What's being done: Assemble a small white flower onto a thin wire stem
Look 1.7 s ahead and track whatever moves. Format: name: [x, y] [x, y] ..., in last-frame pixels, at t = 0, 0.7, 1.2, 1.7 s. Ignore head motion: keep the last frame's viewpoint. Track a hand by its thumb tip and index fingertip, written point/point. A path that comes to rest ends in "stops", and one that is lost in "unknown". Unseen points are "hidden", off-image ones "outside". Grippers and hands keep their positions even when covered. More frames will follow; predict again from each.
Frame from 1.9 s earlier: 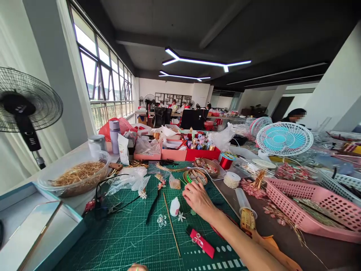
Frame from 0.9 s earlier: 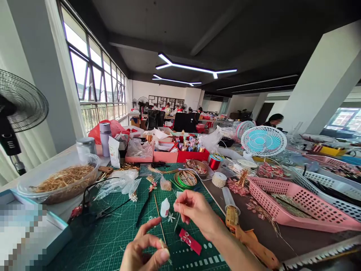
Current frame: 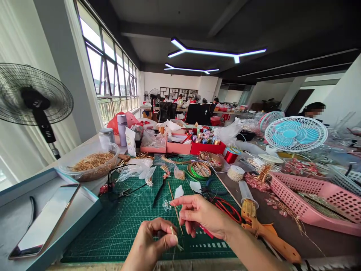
thin wire stem: [178, 220] [163, 223] [166, 237] [180, 237]
pale green stamen bundle: [176, 239] [156, 233] [171, 234] [182, 245]
left hand: [180, 237]/[176, 241] [161, 225]/[159, 228] [161, 229]/[163, 225] unknown
right hand: [176, 214]/[170, 206] [176, 224]/[177, 228] [170, 235]/[169, 242] [191, 235]/[180, 235]

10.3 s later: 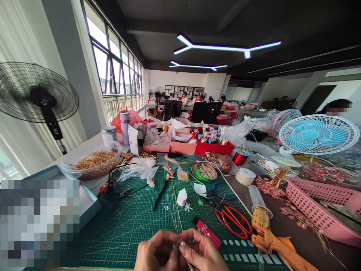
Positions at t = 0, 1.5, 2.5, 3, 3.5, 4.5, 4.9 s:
translucent white petal flower: hidden [181, 262] [174, 251] [172, 254] [175, 255] [186, 254] [186, 252]
thin wire stem: [175, 224] [169, 236] [168, 234] [168, 233] [169, 235] [170, 247] [173, 250]
pale green stamen bundle: [189, 263] [186, 266] [178, 250] [172, 250] [177, 252] [182, 252] [186, 249]
left hand: [174, 243]/[176, 239] [177, 249]/[172, 255] [173, 247]/[173, 259] [178, 255]/[173, 258] [176, 249]/[173, 257] [167, 247]/[165, 253] [179, 254]/[176, 245]
right hand: [181, 246]/[181, 242] [182, 249]/[180, 253] [177, 256]/[172, 243] [173, 251]/[173, 249] [174, 256]/[174, 246] [183, 246]/[186, 251] [183, 244]/[186, 249]

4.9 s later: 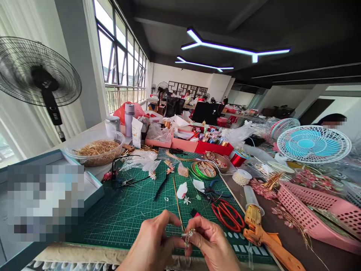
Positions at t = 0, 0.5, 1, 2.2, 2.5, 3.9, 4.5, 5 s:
translucent white petal flower: [188, 237] [189, 240] [183, 225] [177, 218] [175, 216] [177, 220] [167, 206] [159, 196]
thin wire stem: [177, 235] [181, 238] [186, 241] hidden hidden hidden hidden hidden
pale green stamen bundle: [189, 234] [190, 237] [183, 222] [177, 215] [175, 213] [176, 218] [166, 204] [159, 194]
left hand: [182, 238]/[179, 231] [186, 235]/[183, 239] [181, 224]/[181, 230] [173, 220]/[179, 227] [171, 214]/[168, 222] [169, 215]/[169, 224] unknown
right hand: [187, 230]/[188, 234] [186, 234]/[188, 240] [192, 218]/[183, 205] [193, 218]/[185, 221] [181, 208]/[184, 217] [181, 205]/[184, 214] unknown

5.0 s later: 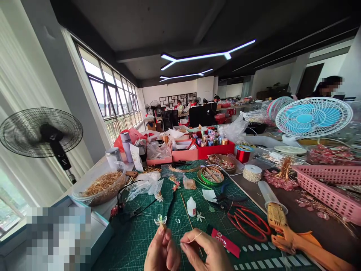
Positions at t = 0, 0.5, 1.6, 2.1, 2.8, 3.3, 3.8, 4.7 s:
translucent white petal flower: [161, 222] [178, 244] [186, 255] [188, 255] [187, 250] [189, 251] [191, 253] [192, 257]
pale green stamen bundle: [160, 220] [177, 241] [187, 252] [188, 252] [186, 247] hidden hidden hidden
left hand: [164, 229]/[168, 236] [174, 240]/[175, 241] [177, 245]/[183, 252] [176, 244]/[184, 254] [183, 247]/[188, 246] [189, 246]/[191, 246] [189, 246]/[191, 246] [188, 255]/[193, 254]
right hand: [183, 242]/[181, 249] [195, 233]/[190, 233] [184, 250]/[183, 245] [184, 250]/[184, 245] [182, 247]/[190, 248] [187, 249]/[190, 250] [190, 247]/[190, 251] [194, 255]/[189, 240]

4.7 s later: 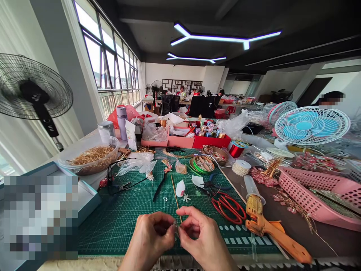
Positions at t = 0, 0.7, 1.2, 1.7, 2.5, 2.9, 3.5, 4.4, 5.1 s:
translucent white petal flower: [176, 230] [179, 226] [178, 226] [178, 228] [175, 222] [174, 222] [176, 225] stops
left hand: [173, 228]/[177, 228] [177, 226]/[175, 227] [174, 226]/[175, 228] [176, 227]/[176, 230] [178, 222]/[173, 226] [177, 224]/[175, 225] [179, 222]/[173, 226] [179, 229]/[176, 229] [179, 226]/[175, 230]
right hand: [179, 229]/[175, 216] [177, 232]/[174, 208] [177, 232]/[173, 214] [178, 229]/[173, 223] [177, 221]/[177, 222] [177, 223]/[176, 224] [175, 228]/[173, 223] [178, 225]/[177, 227] [176, 227]/[176, 228]

